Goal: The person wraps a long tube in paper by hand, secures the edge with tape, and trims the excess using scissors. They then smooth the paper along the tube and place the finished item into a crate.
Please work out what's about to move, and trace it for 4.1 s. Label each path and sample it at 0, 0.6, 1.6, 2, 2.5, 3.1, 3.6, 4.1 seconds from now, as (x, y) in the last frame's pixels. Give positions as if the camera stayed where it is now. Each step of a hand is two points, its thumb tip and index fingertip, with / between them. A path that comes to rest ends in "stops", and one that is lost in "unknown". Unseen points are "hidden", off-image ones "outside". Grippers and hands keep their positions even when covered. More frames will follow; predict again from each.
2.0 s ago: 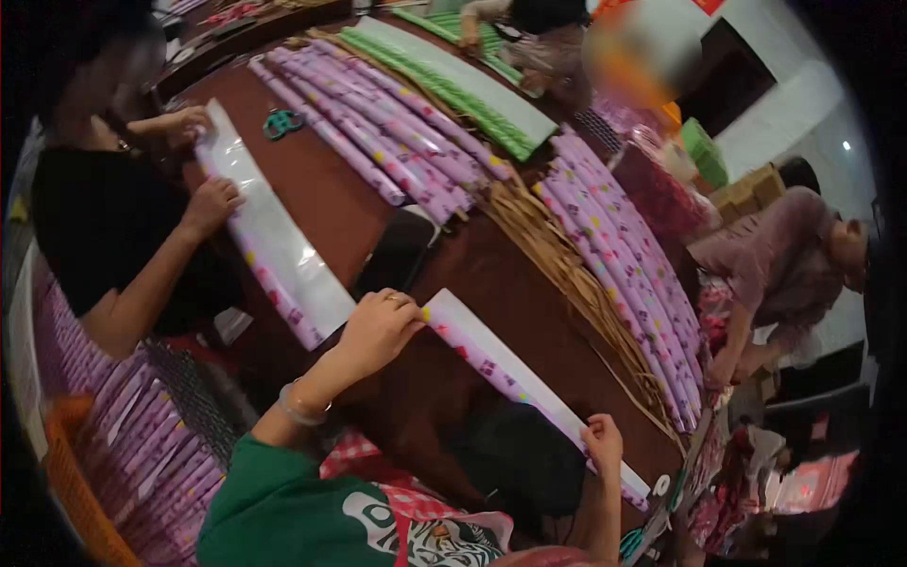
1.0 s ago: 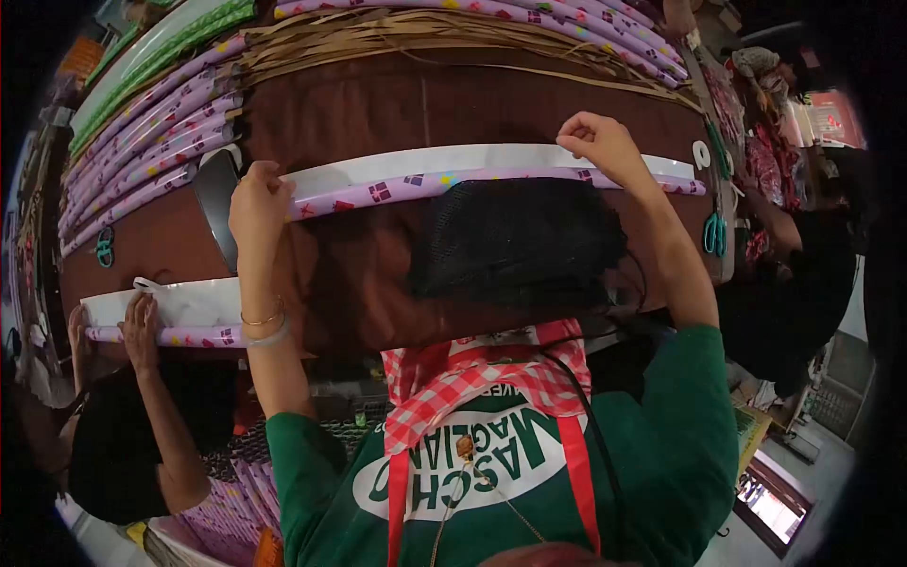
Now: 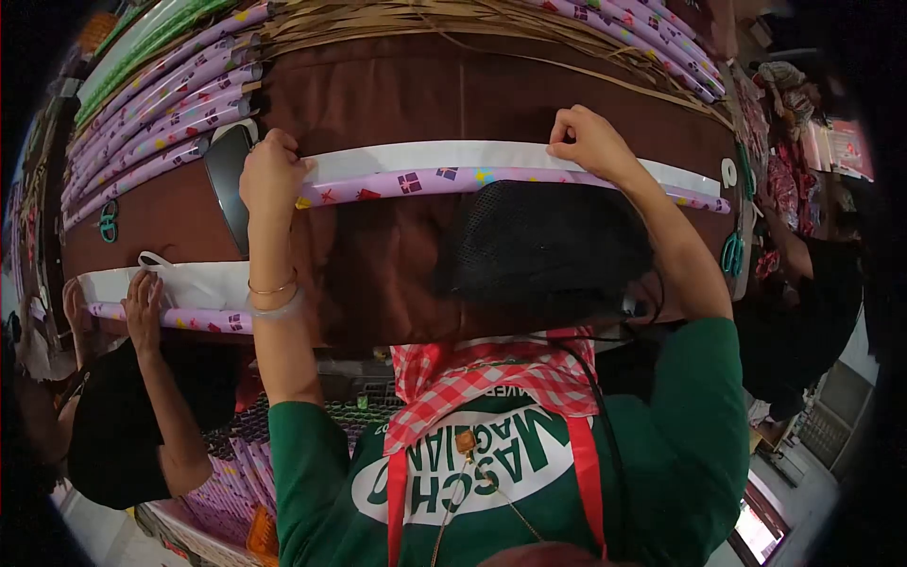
purple patterned wrapping paper roll: (510, 167) (494, 171) (514, 164) (523, 164) (527, 165) (492, 155) stops
teal-handled scissors: (733, 248) (733, 248) (733, 239) (705, 257) (679, 253) (518, 195) stops
left hand: (309, 164)/(290, 151) (304, 164)/(294, 157) (460, 142)/(458, 128) (456, 145)/(460, 136) (447, 142)/(460, 129) stops
right hand: (556, 151)/(561, 144) (434, 136)/(434, 128) (723, 245)/(737, 235) (700, 258)/(717, 255) (685, 257)/(671, 220) (523, 211)/(529, 174) (526, 199)/(526, 169) (524, 202)/(533, 171)

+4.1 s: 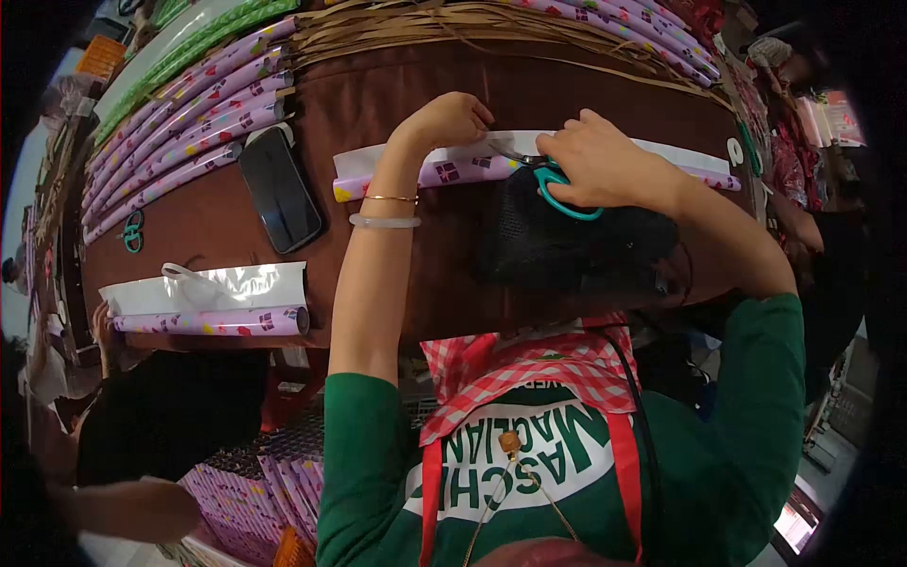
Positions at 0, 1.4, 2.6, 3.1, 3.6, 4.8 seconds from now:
purple patterned wrapping paper roll: (524, 149) (521, 139) (534, 143) (537, 136) (518, 148) (473, 167)
teal-handled scissors: (548, 176) (583, 137) (747, 210) hidden hidden hidden
left hand: (480, 136)/(487, 122) (497, 132)/(494, 126) (486, 143)/(487, 140) (492, 148)/(490, 126) (482, 141)/(477, 123) (417, 188)/(400, 154)
right hand: (556, 185)/(560, 156) (578, 132)/(575, 108) (743, 188)/(752, 183) (714, 160)/(716, 151) (616, 171)/(600, 157) (438, 123)/(428, 115)

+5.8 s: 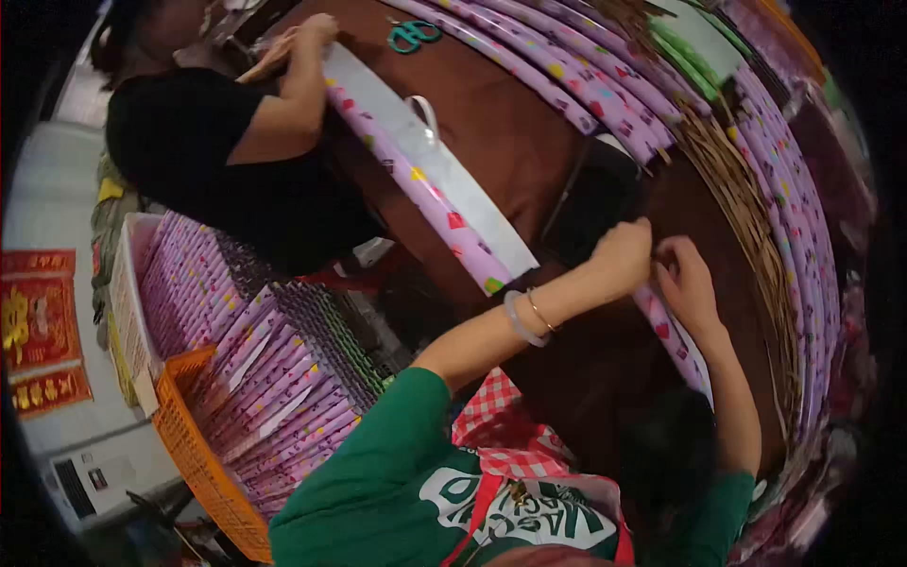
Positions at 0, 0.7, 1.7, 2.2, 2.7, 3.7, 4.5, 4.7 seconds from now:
purple patterned wrapping paper roll: (677, 344) (685, 362) (702, 380) (704, 385) (718, 416) (711, 423) (717, 411) (714, 405)
white tape backing strip: hidden hidden (686, 296) (747, 410) (750, 424) (741, 543) hidden hidden
left hand: (643, 258)/(637, 242) (638, 257)/(637, 236) (643, 256)/(635, 238) (641, 254)/(637, 246) (677, 358)/(692, 349) (673, 357)/(690, 346) (680, 361)/(694, 351) (674, 355)/(690, 346)
right hand: (659, 265)/(662, 254) (650, 264)/(655, 259) (701, 307)/(699, 308) (779, 455)/(773, 449) (772, 467)/(767, 463) (755, 561)/(756, 553) (734, 429)/(737, 429) (732, 426)/(736, 426)

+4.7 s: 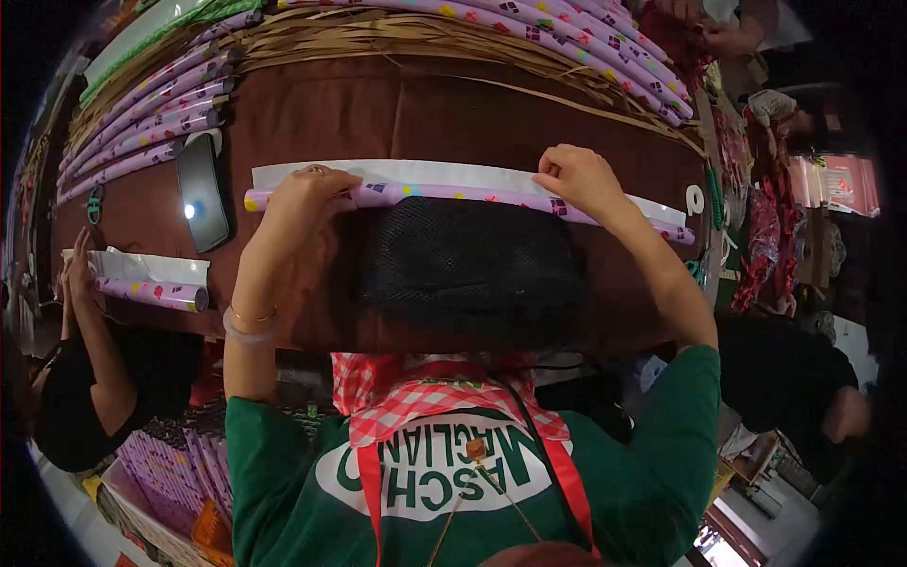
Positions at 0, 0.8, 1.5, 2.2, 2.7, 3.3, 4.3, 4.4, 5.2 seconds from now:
purple patterned wrapping paper roll: (468, 186) (472, 187) (511, 193) (457, 174) (440, 142) (444, 173) (444, 192) stops
left hand: (345, 204)/(353, 179) (347, 203)/(355, 180) (342, 205)/(354, 179) (352, 206)/(354, 189) (344, 167)/(335, 145) (337, 217)/(336, 201) (334, 218)/(335, 188) (335, 218)/(337, 189) (356, 227)/(344, 181)
right hand: (539, 178)/(549, 174) (543, 176)/(546, 174) (818, 325)/(813, 322) (628, 243)/(634, 209) (641, 213)/(655, 190) (625, 226)/(626, 198) (622, 229)/(627, 206) (624, 228)/(627, 207) (511, 165)/(512, 152)

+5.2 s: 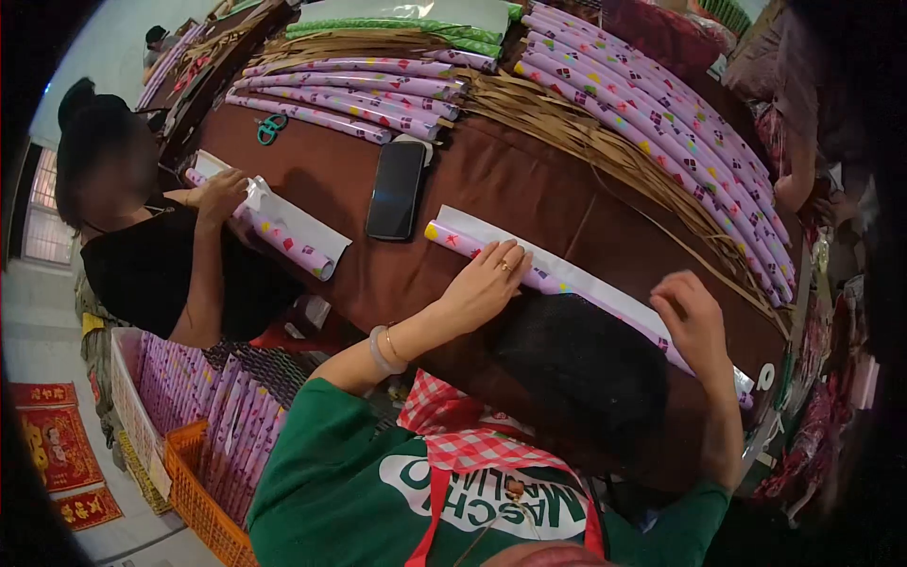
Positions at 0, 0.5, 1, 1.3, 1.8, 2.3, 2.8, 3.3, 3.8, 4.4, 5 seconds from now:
purple patterned wrapping paper roll: (595, 293) (580, 285) (580, 285) (580, 285) (580, 285) (580, 285) (580, 285) (580, 285) (580, 285) (620, 265) (600, 279)
brown paper strip: hidden hidden hidden (552, 117) (611, 133) (711, 210) (540, 518) (434, 539) (515, 467) (540, 457) (533, 442)
brown paper strip: hidden hidden hidden hidden hidden (596, 178) (618, 221) (618, 221) (599, 206) (596, 199) (594, 192)
left hand: (517, 292)/(529, 253) (417, 302)/(414, 281) (409, 296)/(403, 278) (409, 295)/(404, 279) (407, 297)/(393, 277) (271, 232)/(227, 212) (379, 472)/(387, 437) (300, 492)/(310, 492) (385, 433)/(390, 434) (423, 428)/(430, 426) (477, 238)/(490, 219)
right hand: (657, 302)/(661, 293) (511, 130)/(520, 126) (512, 112)/(521, 111) (512, 112)/(524, 117) (543, 65)/(551, 68) unknown

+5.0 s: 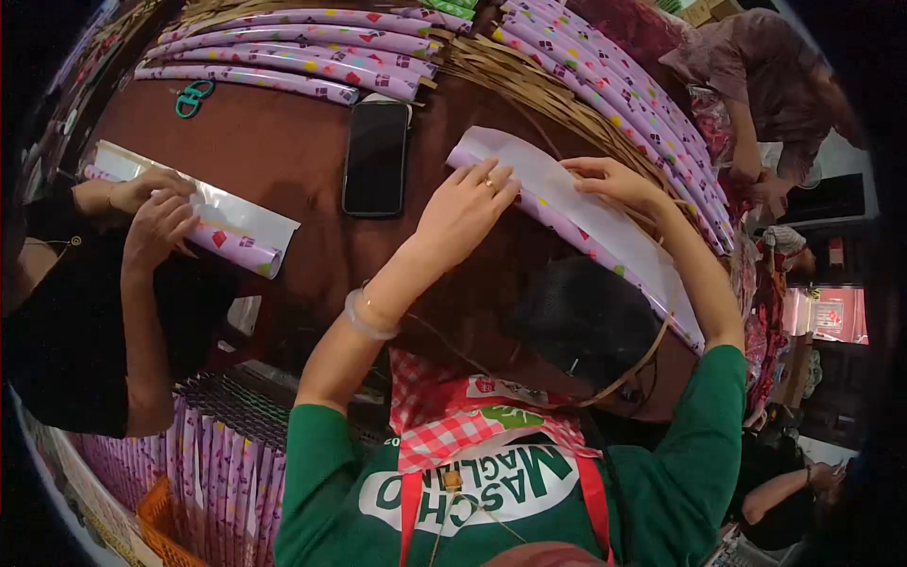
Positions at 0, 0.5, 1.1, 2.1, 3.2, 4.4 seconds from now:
purple patterned wrapping paper roll: (592, 241) (573, 238) (571, 252) (605, 258) (605, 258) (606, 273)
brown paper strip: (592, 400) (592, 400) (592, 400) (617, 411) (675, 379) (612, 312)
brown paper strip: (567, 159) (563, 165) (597, 162) hidden (645, 231) hidden
left hand: (493, 207)/(507, 186) (482, 216)/(490, 198) (479, 220)/(491, 200) (526, 421)/(547, 408) (598, 329)/(605, 319) (524, 244)/(534, 224)
right hand: (577, 190)/(557, 169) (585, 172)/(560, 166) (597, 105)/(596, 93) (604, 405)/(600, 400) (697, 276)/(700, 274) (675, 328)/(684, 310)

